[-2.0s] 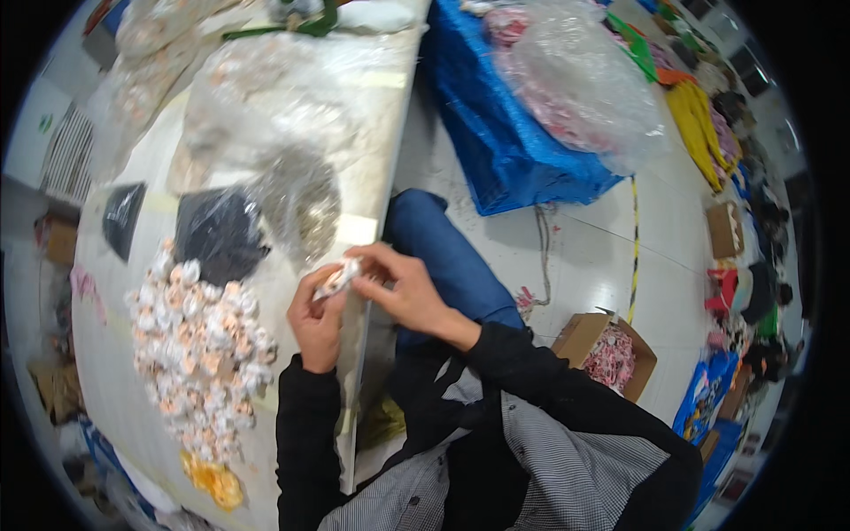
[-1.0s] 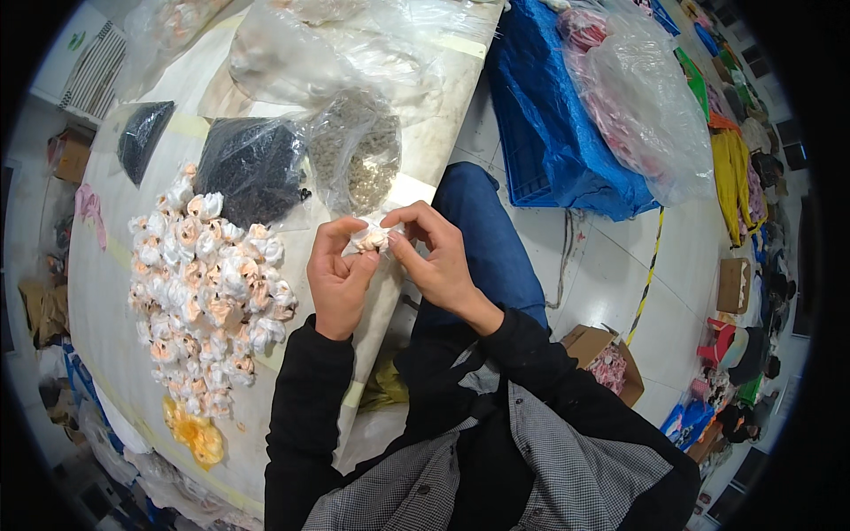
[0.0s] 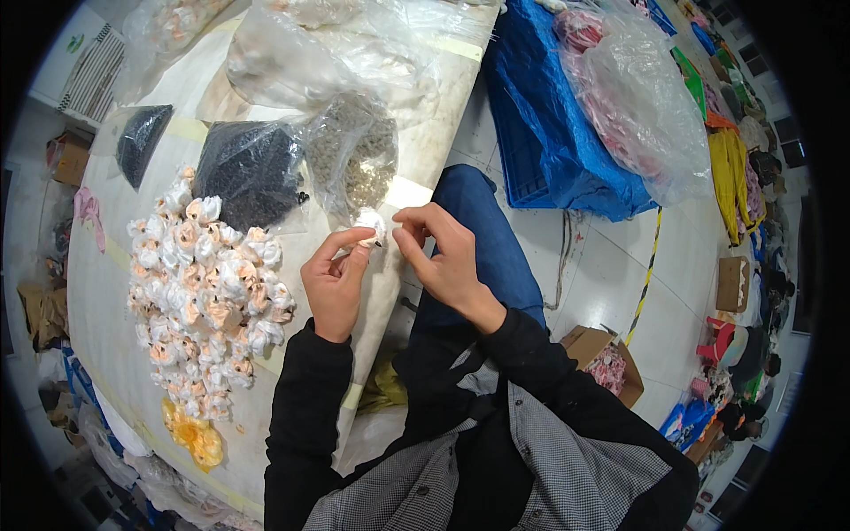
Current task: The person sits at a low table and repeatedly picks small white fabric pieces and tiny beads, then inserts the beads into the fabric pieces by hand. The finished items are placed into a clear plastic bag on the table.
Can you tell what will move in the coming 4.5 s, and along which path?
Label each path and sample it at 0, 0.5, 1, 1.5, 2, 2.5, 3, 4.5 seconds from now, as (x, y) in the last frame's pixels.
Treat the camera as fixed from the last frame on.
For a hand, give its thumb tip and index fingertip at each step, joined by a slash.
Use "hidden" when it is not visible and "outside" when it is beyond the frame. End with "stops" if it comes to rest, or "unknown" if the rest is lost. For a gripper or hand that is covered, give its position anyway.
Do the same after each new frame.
small white and peach fabric piece: (371, 228) (368, 254) (349, 247) (350, 250) (345, 247) (348, 250) (351, 241) (355, 253)
left hand: (364, 247)/(369, 234) (382, 253)/(380, 242) (352, 239)/(351, 237) (349, 244)/(347, 243) (347, 242)/(347, 241) (348, 239)/(348, 238) (357, 240)/(357, 233) (363, 248)/(364, 245)
right hand: (393, 237)/(399, 223) (386, 244)/(391, 240) (362, 183)/(365, 173) (352, 187)/(357, 180) (346, 183)/(353, 177) (359, 174)/(359, 169) (369, 229)/(357, 230) (371, 247)/(376, 238)

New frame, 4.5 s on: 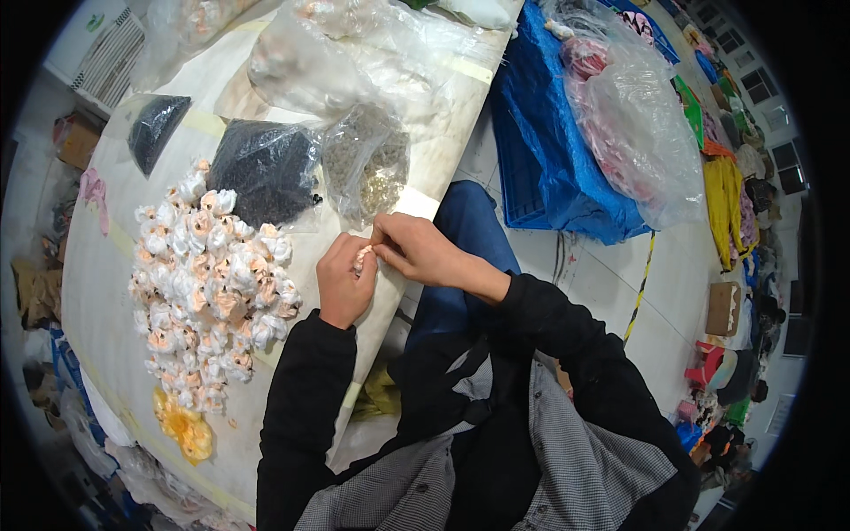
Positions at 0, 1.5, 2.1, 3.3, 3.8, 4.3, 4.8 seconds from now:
large clear plastic bag of fabric pieces: (345, 64) (347, 96) (325, 21) (364, 44) stops
small white and peach fabric piece: hidden hidden hidden hidden (379, 161) (372, 217) (370, 217)
left hand: (370, 252)/(371, 249) (262, 67)/(266, 74) outside (390, 225)/(388, 217) (376, 239)/(355, 211) (374, 237)/(356, 212) (368, 234)/(358, 215)
right hand: (378, 252)/(383, 244) (404, 35)/(396, 30) outside (364, 102)/(366, 87) (397, 159)/(399, 151) (385, 231)/(389, 218) (380, 237)/(384, 226)

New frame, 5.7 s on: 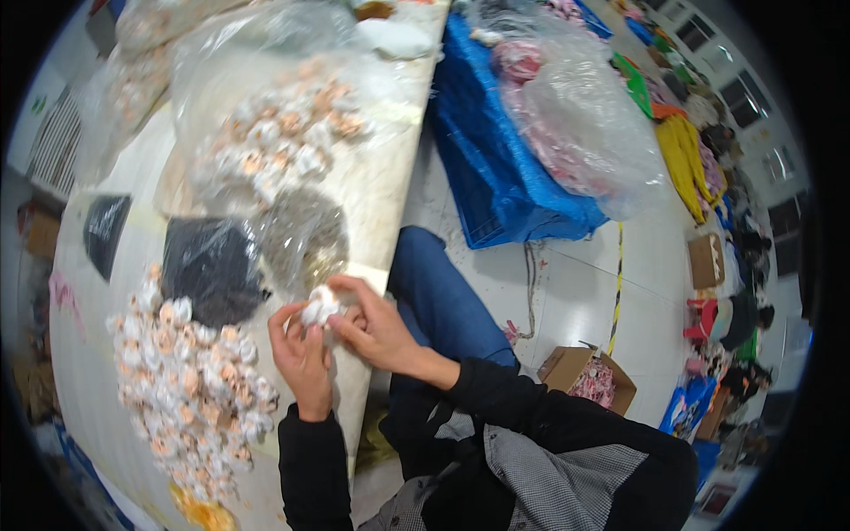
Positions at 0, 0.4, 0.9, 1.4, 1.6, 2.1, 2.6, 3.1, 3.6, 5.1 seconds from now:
small white and peach fabric piece: (321, 307) (327, 314) (337, 313) (319, 309) (330, 318) (328, 324) (321, 318) (320, 319) (317, 319) (323, 322)
left hand: (315, 324)/(297, 305) (320, 329)/(305, 316) (340, 331)/(318, 309) (333, 331)/(325, 308) (340, 328)/(335, 308) (335, 322)/(330, 313) (325, 318)/(320, 309) (323, 319)/(316, 309) (325, 321)/(319, 310) (328, 321)/(323, 316)
right hand: (331, 319)/(331, 289) (334, 314)/(337, 301) (341, 313)/(345, 299) (337, 325)/(347, 317) (342, 321)/(350, 314) (344, 313)/(351, 309) (312, 260)/(316, 253) (322, 279)/(322, 273) (328, 313)/(327, 305) (339, 319)/(338, 312)

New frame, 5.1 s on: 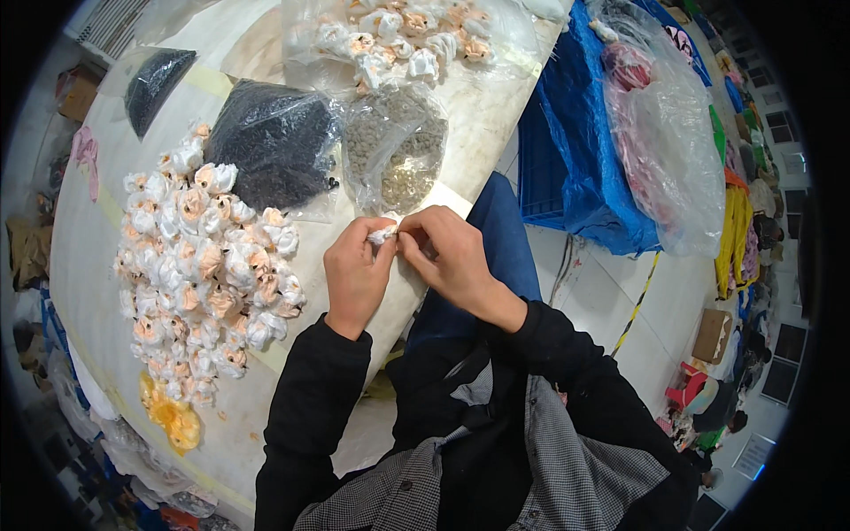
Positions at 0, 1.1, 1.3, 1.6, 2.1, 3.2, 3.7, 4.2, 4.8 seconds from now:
small white and peach fabric piece: (384, 234) (380, 234) (384, 231) (402, 221) (407, 226) (385, 256) (377, 251) (364, 233) (378, 244)
left hand: (388, 236)/(384, 228) (387, 233)/(385, 223) (394, 237)/(384, 211) (406, 248)/(371, 190) (408, 251)/(389, 202) (394, 248)/(390, 246) (397, 244)/(386, 228) (392, 232)/(382, 219) (380, 241)/(378, 233)
right hand: (404, 237)/(407, 228) (397, 234)/(401, 223) (406, 229)/(412, 220) (424, 215)/(424, 221) (426, 213)/(430, 219) (412, 250)/(420, 243) (405, 246)/(416, 239) (404, 235)/(413, 234) (394, 196)/(405, 181)

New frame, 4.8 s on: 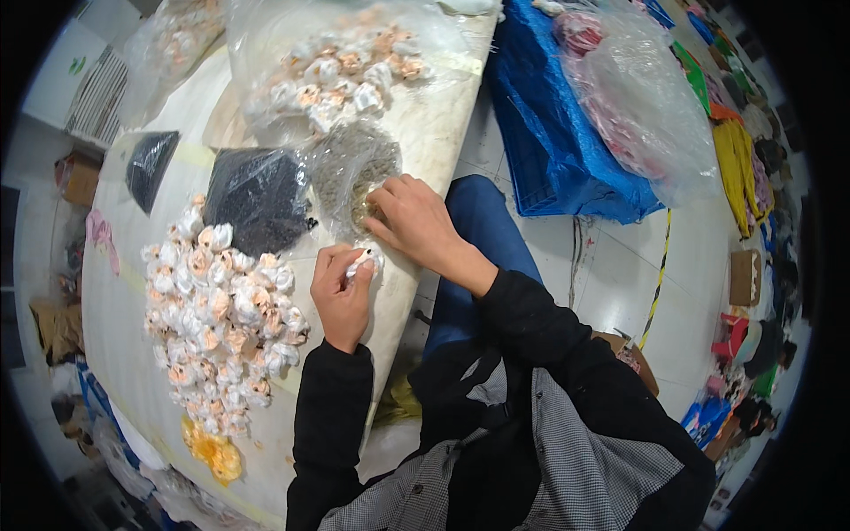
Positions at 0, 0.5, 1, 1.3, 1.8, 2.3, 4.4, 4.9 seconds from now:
left hand: (365, 261)/(363, 255) (362, 253)/(363, 248) (365, 256)/(364, 251) (366, 256)/(365, 252) (372, 265)/(370, 252) (372, 267)/(373, 253) outside outside
right hand: (370, 219)/(377, 204) (363, 208)/(366, 201) (371, 245)/(372, 235) (374, 249)/(373, 241) (379, 249)/(383, 244) (381, 258)/(385, 249) (360, 257)/(367, 256) (356, 254)/(361, 252)

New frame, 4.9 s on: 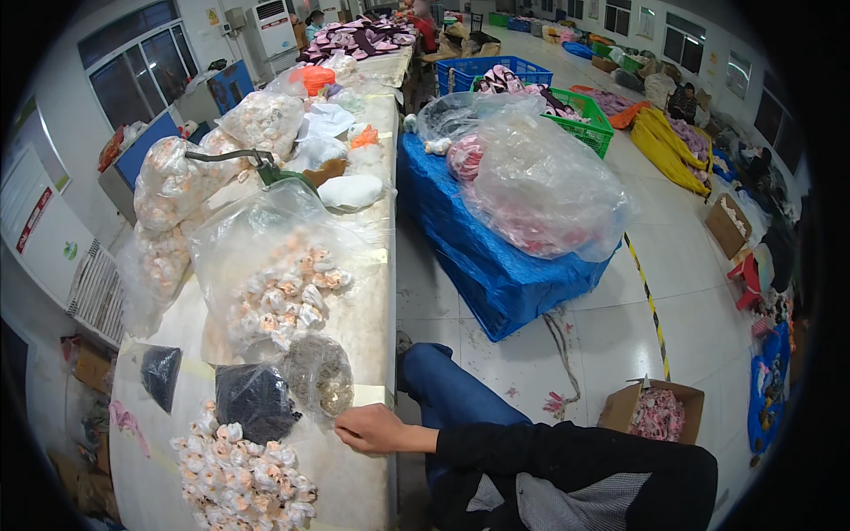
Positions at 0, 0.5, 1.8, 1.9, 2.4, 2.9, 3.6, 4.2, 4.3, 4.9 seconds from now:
small white and peach fabric piece: hidden hidden hidden hidden (341, 374) (347, 433) (357, 445) (335, 436) (331, 435) (339, 438)
left hand: outside outside outside (297, 468)/(290, 480) (353, 437)/(333, 422) (358, 437)/(346, 432) (365, 440)/(359, 434) (339, 429)/(336, 426) (335, 429)/(332, 424) (344, 434)/(340, 428)
right hand: (339, 432)/(343, 429) (339, 432)/(344, 429) (336, 376)/(337, 371) (332, 308)/(335, 298) (346, 375)/(350, 368) (354, 431)/(354, 423) (361, 430)/(368, 429) (331, 390)/(335, 384) (329, 389)/(334, 383) (345, 417)/(339, 422)

